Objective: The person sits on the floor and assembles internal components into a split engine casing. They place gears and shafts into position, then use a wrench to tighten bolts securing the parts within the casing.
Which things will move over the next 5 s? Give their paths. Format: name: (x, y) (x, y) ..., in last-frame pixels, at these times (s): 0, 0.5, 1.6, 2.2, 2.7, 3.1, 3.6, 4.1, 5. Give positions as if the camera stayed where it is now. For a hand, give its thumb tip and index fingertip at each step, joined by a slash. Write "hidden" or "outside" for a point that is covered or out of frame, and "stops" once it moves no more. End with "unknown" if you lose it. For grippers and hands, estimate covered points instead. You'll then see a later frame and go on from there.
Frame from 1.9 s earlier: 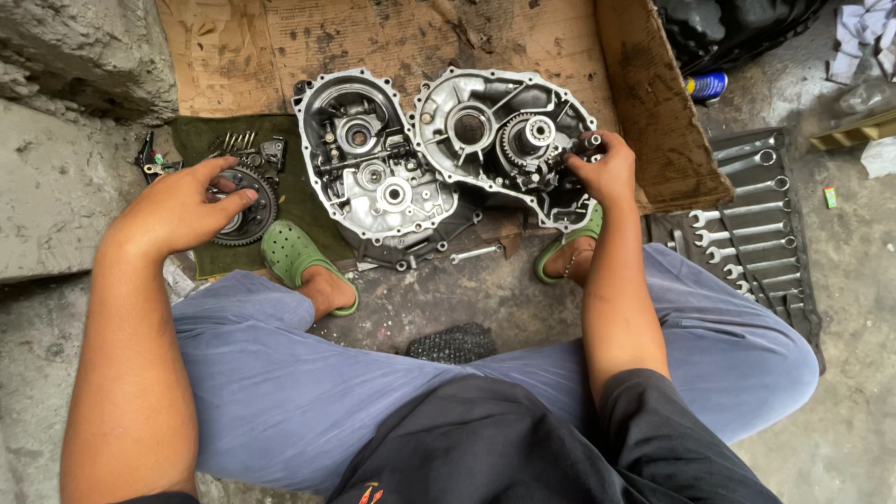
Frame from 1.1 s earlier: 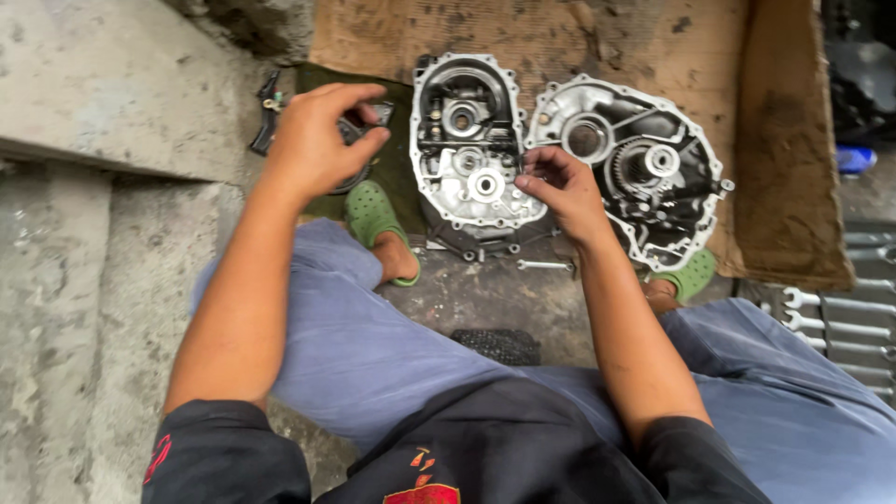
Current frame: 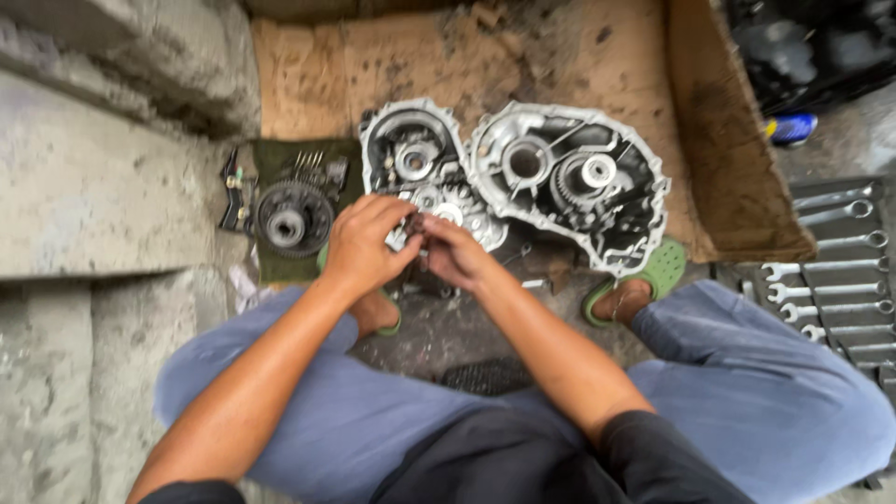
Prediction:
small metal ring washer: (417, 223) (429, 201) stops
left hand: (416, 238)/(412, 210) (425, 222)/(420, 205) (443, 230)/(437, 217) (441, 236)/(438, 221) (439, 233)/(435, 223) (432, 229)/(431, 226) (431, 223)/(433, 223) stops
right hand: (428, 220)/(411, 216) (477, 239)/(484, 249) (472, 245)/(476, 245) (472, 242)/(477, 242) (472, 239)/(478, 239) (470, 242)/(474, 230) (446, 246)/(444, 219) stops

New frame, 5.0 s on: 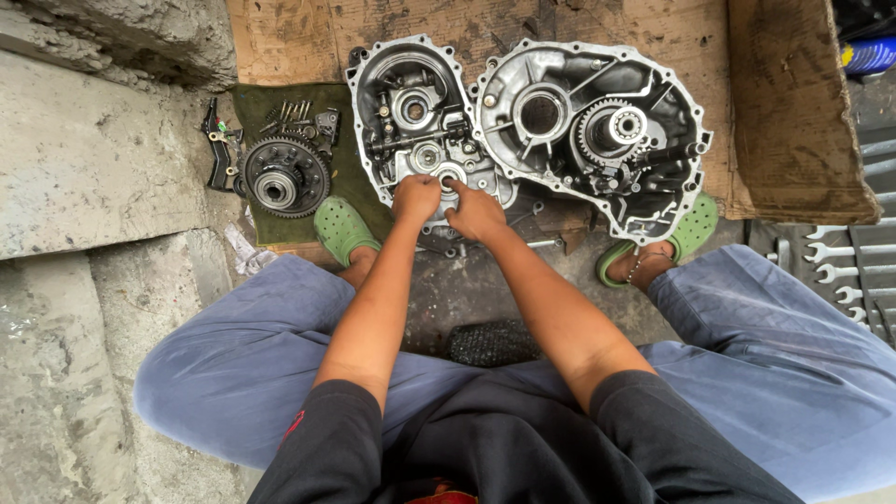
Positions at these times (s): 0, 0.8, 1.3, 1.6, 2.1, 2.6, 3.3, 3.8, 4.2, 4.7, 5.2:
large differential ring gear: (284, 178) (284, 178) (284, 178) (284, 178) (284, 178) (281, 176) (290, 177) (269, 203) (272, 245) (275, 239) (275, 238)
left hand: (434, 179)/(436, 179) (387, 140)/(381, 129) (278, 174)/(267, 152) (253, 170)/(242, 155) (210, 170)/(201, 159) (286, 194)/(251, 171) (313, 197)/(276, 161) (289, 228)/(262, 192) (286, 271)/(268, 229) (293, 262)/(274, 225) (313, 148)/(310, 134)
right hand: (448, 214)/(446, 179) (459, 207)/(457, 185) (446, 240)/(448, 221) (457, 215)/(458, 211) (484, 205)/(489, 199) (465, 223)/(506, 180) (468, 248)/(505, 187) (475, 252)/(507, 190) (467, 252)/(501, 190) stops

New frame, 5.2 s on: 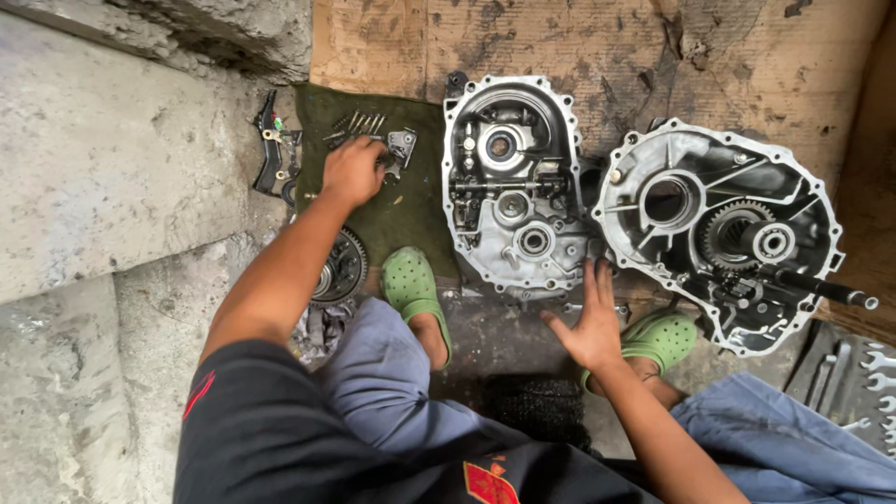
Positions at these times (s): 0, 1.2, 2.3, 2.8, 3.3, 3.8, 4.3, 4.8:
metal shift fork with bracket: (399, 147) (400, 147) (568, 355) (580, 318) (569, 289) (557, 281) (564, 279) (565, 276)
left hand: (381, 169)/(380, 153) (392, 138)/(401, 131) (507, 360)/(512, 354) (548, 299)/(552, 282) (546, 294)/(542, 270) (549, 280)/(546, 253) (555, 275)/(549, 253) (559, 276)/(553, 255)
right hand: (544, 314)/(593, 260) (552, 320)/(593, 263) (604, 301)/(551, 310) (580, 309)/(580, 281) (593, 271)/(597, 262) (576, 262)/(574, 265) (588, 263)/(580, 258) (588, 263)/(581, 257)

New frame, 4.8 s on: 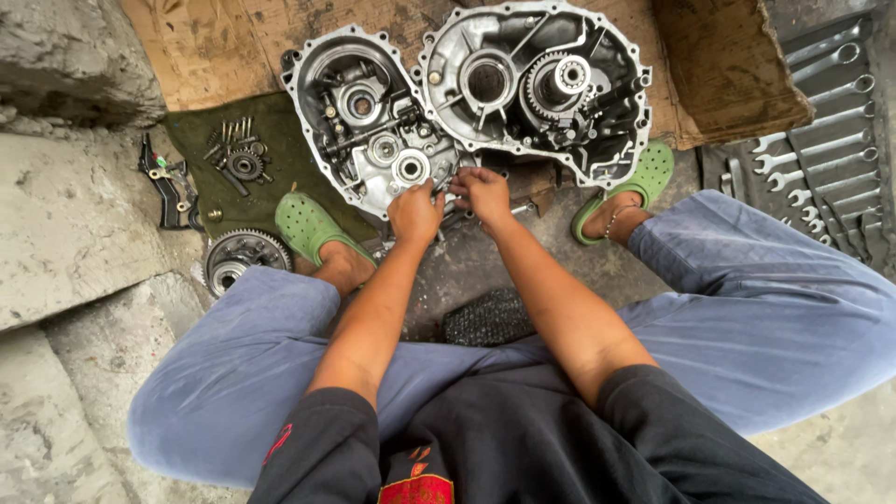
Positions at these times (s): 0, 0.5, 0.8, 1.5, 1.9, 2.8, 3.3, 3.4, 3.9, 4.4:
right hand: (458, 168)/(452, 165) (448, 172)/(452, 171) (448, 172)/(452, 171) (447, 173)/(453, 171) (446, 174)/(450, 172) (453, 175)/(451, 173) (463, 174)/(462, 156) (460, 173)/(458, 156) (444, 161)/(445, 159) (439, 169)/(447, 160)

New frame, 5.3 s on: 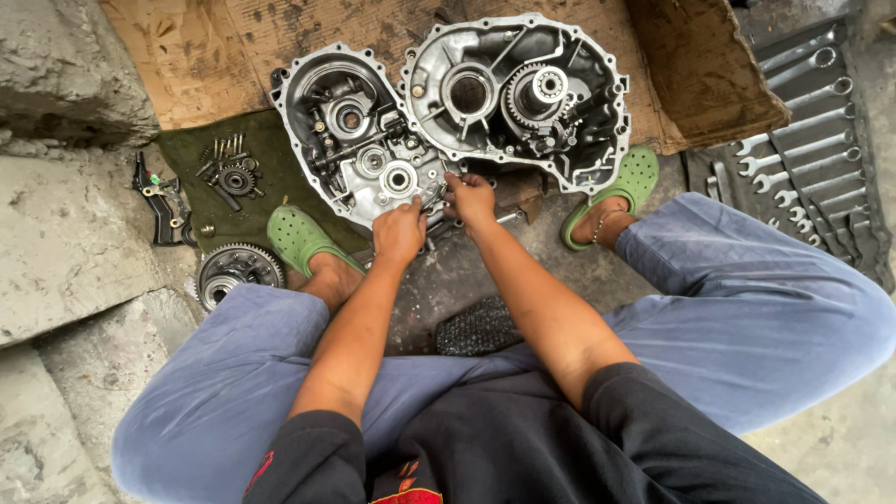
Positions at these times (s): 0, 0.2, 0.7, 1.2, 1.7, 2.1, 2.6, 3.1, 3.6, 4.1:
metal shift fork with bracket: (435, 204) (433, 205) (429, 201) (424, 176) (363, 141) (401, 154) (184, 203) (101, 299) (86, 312) (148, 276)
left hand: (425, 214)/(420, 197) (429, 226)/(425, 211) (435, 194)/(416, 204) (411, 161)/(406, 176) (332, 109)/(356, 134) (391, 124)/(401, 152) (123, 168)/(134, 190) (66, 295)/(83, 340) (68, 308)/(64, 343) (114, 252)/(117, 286)
right hand: (443, 167)/(451, 171) (446, 175)/(445, 173) (443, 179)/(444, 167) (450, 141)/(455, 142) (411, 177)/(426, 170) (415, 144)/(445, 100) (335, 169)/(333, 158) (331, 252)/(334, 248) (331, 245)/(338, 243) (270, 168)/(271, 164)

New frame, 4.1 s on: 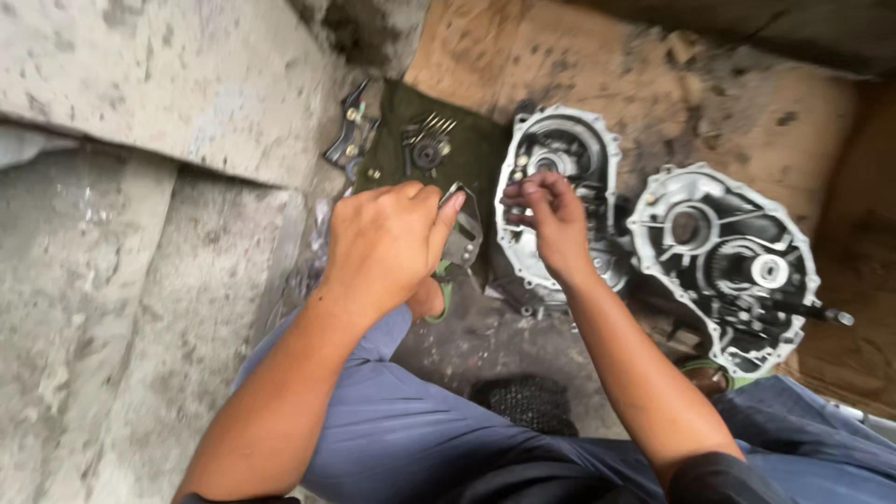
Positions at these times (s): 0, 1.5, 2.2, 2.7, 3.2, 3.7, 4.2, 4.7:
metal shift fork with bracket: (461, 234) (685, 303) (691, 382) (704, 364) (727, 367) (743, 349) (766, 363) (740, 365)
small metal pin: (521, 210) (797, 315) (838, 355) (844, 342) outside outside outside outside
left hand: (459, 202)/(427, 222) (675, 281)/(630, 288) (690, 328)/(674, 381) (730, 323)/(668, 409) (699, 293)/(614, 330) (697, 241)/(664, 300) (726, 276)/(674, 334) (687, 322)/(633, 331)
right hand: (525, 188)/(523, 184) (828, 348)/(816, 334) (839, 360)/(843, 353) (844, 346)/(847, 346) outside outside outside outside

